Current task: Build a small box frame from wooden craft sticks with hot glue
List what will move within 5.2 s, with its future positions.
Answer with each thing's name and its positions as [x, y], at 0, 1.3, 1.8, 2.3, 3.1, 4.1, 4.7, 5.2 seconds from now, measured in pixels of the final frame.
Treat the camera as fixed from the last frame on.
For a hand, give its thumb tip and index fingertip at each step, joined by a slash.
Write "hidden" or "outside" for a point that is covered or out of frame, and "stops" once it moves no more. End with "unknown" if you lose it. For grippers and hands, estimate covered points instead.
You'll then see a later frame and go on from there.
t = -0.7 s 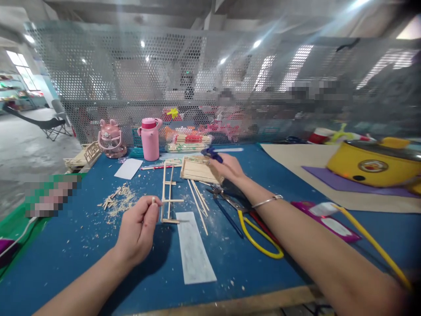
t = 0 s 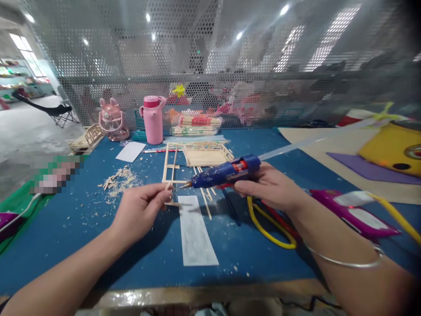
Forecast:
blue hot glue gun: [227, 173] hidden [197, 191] [198, 192] [197, 193] [233, 171] stops
thin wooden stick: [168, 187] [160, 165] [166, 170] [167, 170] [168, 170] [161, 174] [168, 186] [169, 187]
left hand: [168, 190]/[172, 195] [162, 180]/[166, 186] [168, 185]/[172, 192] [167, 185]/[173, 190] [169, 186]/[173, 189] [159, 181]/[166, 175] [165, 189]/[168, 188] [166, 190]/[170, 188]

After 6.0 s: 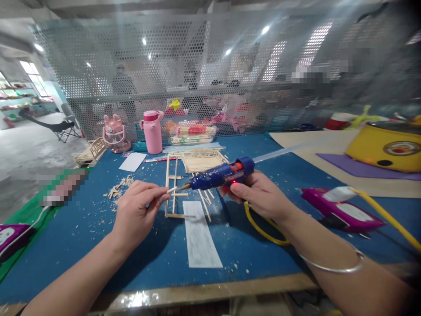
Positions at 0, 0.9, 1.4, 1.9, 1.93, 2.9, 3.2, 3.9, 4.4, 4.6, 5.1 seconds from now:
thin wooden stick: [169, 191] [169, 191] [170, 192] [170, 193] [170, 193] [167, 188] [169, 188] [170, 189] [170, 189] [169, 188] [150, 180]
left hand: [167, 194]/[171, 192] [167, 195]/[171, 193] [167, 195]/[171, 193] [167, 195]/[171, 193] [167, 196]/[171, 193] [163, 193]/[167, 189] [163, 193]/[169, 189] [163, 194]/[169, 190] [164, 194]/[169, 190] [162, 193]/[168, 189] [145, 171]/[144, 171]
right hand: [229, 184]/[226, 192] [228, 184]/[224, 191] [229, 184]/[223, 190] [232, 184]/[226, 191] [231, 184]/[226, 191] [231, 184]/[222, 189] [230, 184]/[221, 191] [229, 183]/[224, 190] [230, 184]/[225, 190] [229, 184]/[224, 190] [228, 189]/[217, 191]

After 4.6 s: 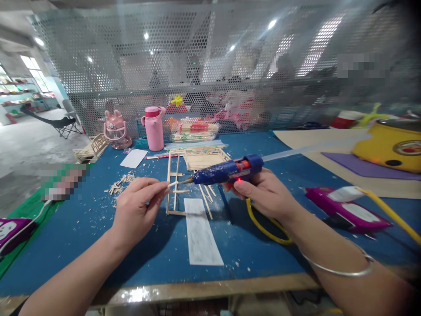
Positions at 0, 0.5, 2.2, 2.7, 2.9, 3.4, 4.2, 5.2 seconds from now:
blue hot glue gun: [228, 171] [226, 175] [225, 180] [226, 182] [227, 179] [220, 149] [209, 159] [209, 159]
thin wooden stick: [170, 185] [151, 177] [155, 178] [155, 178] [155, 178] [154, 179] [176, 197] [180, 195]
left hand: [164, 190]/[170, 186] [147, 167]/[146, 167] [150, 174]/[152, 176] [154, 172]/[153, 176] [153, 173]/[153, 175] [155, 173]/[153, 173] [176, 204]/[182, 201] [175, 200]/[183, 196]
right hand: [233, 182]/[227, 187] [232, 187]/[220, 189] [225, 192]/[220, 191] [226, 195]/[217, 187] [226, 192]/[219, 188] [222, 155]/[214, 143] [199, 179]/[192, 184] [180, 198]/[175, 203]

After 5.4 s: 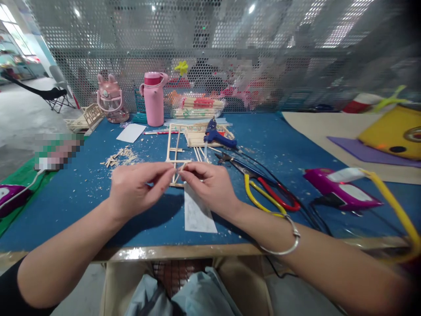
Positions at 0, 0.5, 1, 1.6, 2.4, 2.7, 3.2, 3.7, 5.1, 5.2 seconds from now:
wooden stick box frame: [176, 154] [176, 154] [174, 153] [175, 154] [174, 155] [174, 155] [158, 135] [174, 154] [182, 146] [177, 147]
left hand: [170, 169]/[174, 166] [172, 167]/[175, 158] [173, 163]/[178, 158] [172, 163]/[177, 160] [155, 165]/[163, 161] [168, 188]/[165, 189] [161, 156]/[164, 156] [157, 161]/[163, 162] [167, 160]/[162, 141] [169, 162]/[164, 143]
right hand: [181, 171]/[179, 176] [180, 173]/[177, 177] [178, 172]/[173, 174] [178, 171]/[172, 170] [182, 176]/[173, 173] [176, 179]/[172, 181] [211, 149]/[208, 143] [209, 148]/[204, 145] [188, 160]/[184, 155] [180, 161]/[175, 157]

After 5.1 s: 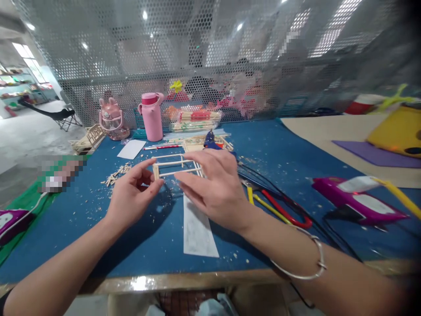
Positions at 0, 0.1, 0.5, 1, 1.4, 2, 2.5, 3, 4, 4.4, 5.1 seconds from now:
wooden stick box frame: [176, 165] [171, 166] [171, 168] [172, 168] [172, 166] [164, 162] [170, 170] [170, 169] [165, 169] stops
left hand: [163, 179]/[158, 160] [165, 181]/[159, 162] [168, 185]/[162, 165] [167, 185]/[163, 165] [164, 181]/[157, 165] [165, 183]/[159, 184] [163, 197]/[163, 197] [159, 180]/[161, 171] [157, 177]/[164, 174] stops
right hand: [183, 180]/[178, 174] [175, 180]/[170, 176] [175, 177]/[171, 178] [175, 177]/[171, 179] [180, 175]/[177, 161] [200, 148]/[193, 154] [198, 149]/[193, 145] [174, 188]/[168, 185] [167, 187]/[164, 192] stops

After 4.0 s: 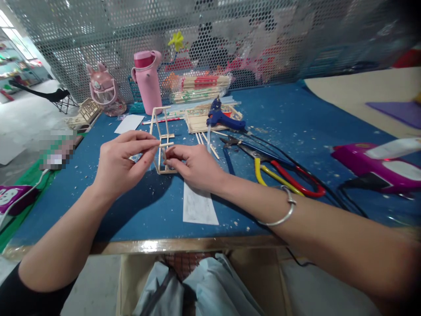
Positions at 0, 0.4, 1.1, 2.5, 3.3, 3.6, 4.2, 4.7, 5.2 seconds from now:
left hand: [153, 148]/[162, 145] [154, 151]/[163, 147] [154, 150]/[163, 146] [155, 151]/[164, 147] [151, 161]/[155, 156] [152, 152]/[154, 158] [149, 156]/[152, 158] [146, 160]/[148, 149] [130, 136]/[134, 137]
right hand: [167, 159]/[163, 165] [169, 160]/[164, 166] [169, 159]/[163, 163] [170, 161]/[164, 164] [198, 141]/[191, 129] [203, 122]/[200, 122] [197, 137]/[192, 137] [202, 164]/[194, 161] [211, 173]/[212, 172]

